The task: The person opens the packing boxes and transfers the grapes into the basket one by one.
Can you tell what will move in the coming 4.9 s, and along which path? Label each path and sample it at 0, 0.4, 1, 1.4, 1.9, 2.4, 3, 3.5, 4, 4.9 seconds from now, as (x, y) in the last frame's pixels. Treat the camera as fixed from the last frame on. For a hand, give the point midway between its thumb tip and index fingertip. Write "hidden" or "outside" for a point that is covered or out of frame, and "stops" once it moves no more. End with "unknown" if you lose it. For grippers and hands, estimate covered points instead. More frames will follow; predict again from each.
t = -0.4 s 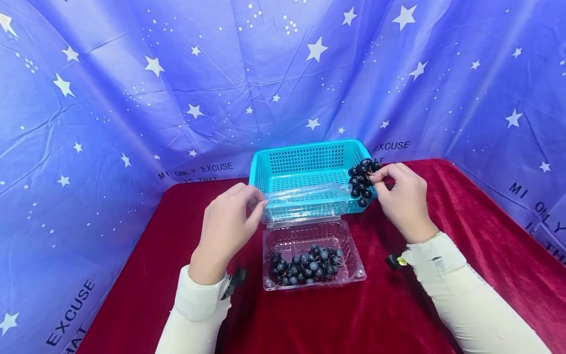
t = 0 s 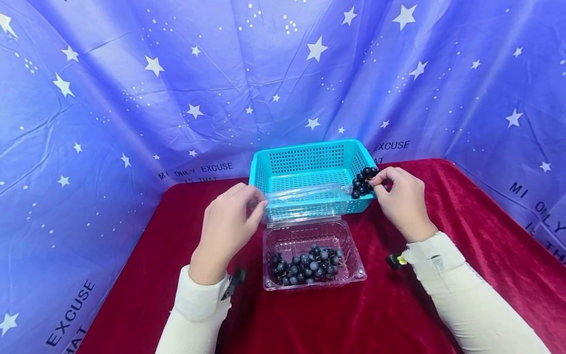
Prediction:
small bunch of black grapes: (363, 182) (362, 182) (361, 187) (360, 187) (359, 190) (357, 187) (351, 186) stops
right hand: (385, 181) (383, 183) (380, 187) (378, 187) (378, 188) (379, 188) (378, 187) (377, 190) (372, 204) (360, 229)

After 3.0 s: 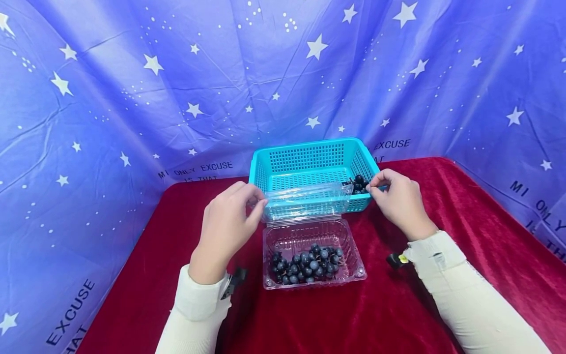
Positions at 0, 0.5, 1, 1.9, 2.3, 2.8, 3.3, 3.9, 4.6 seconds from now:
right hand: (379, 186) (377, 189) (372, 203) (360, 228) (359, 238) (355, 246) (353, 251) (353, 261) (353, 263)

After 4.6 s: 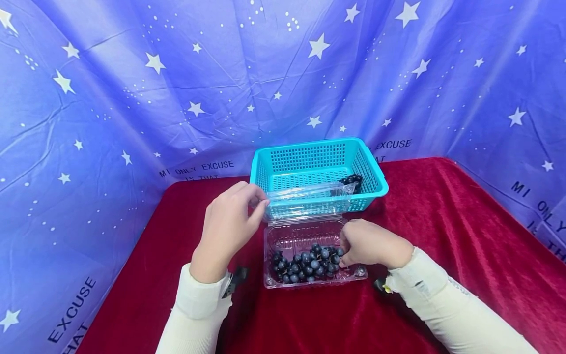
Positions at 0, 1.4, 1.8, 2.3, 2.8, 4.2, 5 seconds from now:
large bunch of dark blue grapes: (309, 265) (306, 263) (307, 263) (307, 263) (309, 262) (312, 258) (316, 255)
right hand: (354, 262) (358, 250) (357, 249) (354, 248) (354, 247) (355, 237) (353, 233)

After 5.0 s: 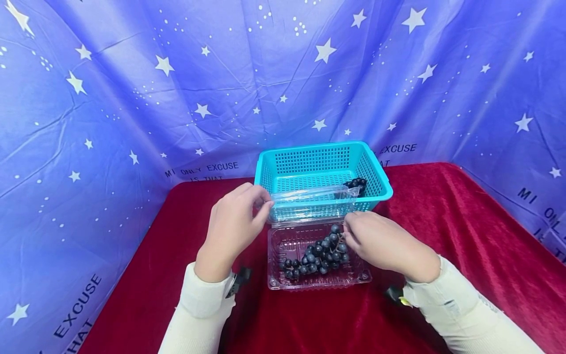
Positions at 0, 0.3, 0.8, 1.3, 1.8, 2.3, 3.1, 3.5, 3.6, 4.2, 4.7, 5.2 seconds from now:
large bunch of dark blue grapes: (320, 258) (321, 257) (322, 256) (323, 254) (327, 254) (331, 252) (336, 248) (340, 244) (341, 243) (347, 237) (351, 231) (357, 227)
right hand: (357, 236) (356, 236) (357, 235) (357, 232) (358, 229) (359, 226) (361, 221) (363, 218) (364, 217) (367, 211) (369, 207) (377, 203)

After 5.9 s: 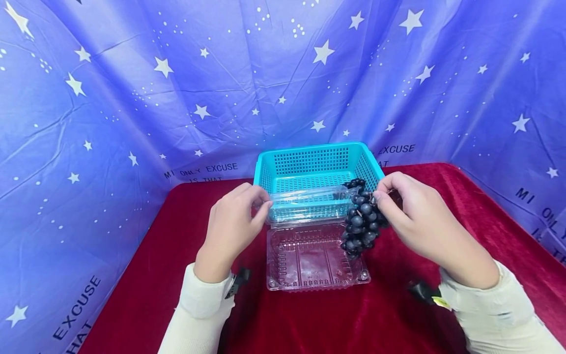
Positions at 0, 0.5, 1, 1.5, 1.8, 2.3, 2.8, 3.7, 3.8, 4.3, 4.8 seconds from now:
large bunch of dark blue grapes: (363, 222) (369, 213) (376, 206) (378, 197) (382, 189) (378, 181) (373, 174) (363, 176) (362, 178) (362, 180) (362, 183)
right hand: (386, 196) (397, 186) (407, 179) (416, 171) (424, 167) (422, 161) (418, 159) (397, 168) (393, 170) (389, 174) (387, 178)

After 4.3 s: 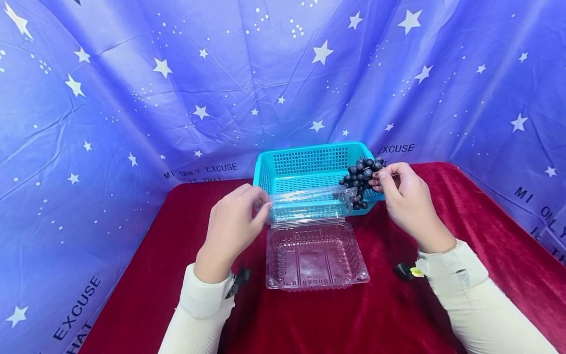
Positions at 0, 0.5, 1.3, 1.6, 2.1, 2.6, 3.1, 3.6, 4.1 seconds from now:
right hand: (388, 173) (386, 178) (386, 182) (385, 183) (384, 185) (383, 186) (382, 185) (374, 185) unknown

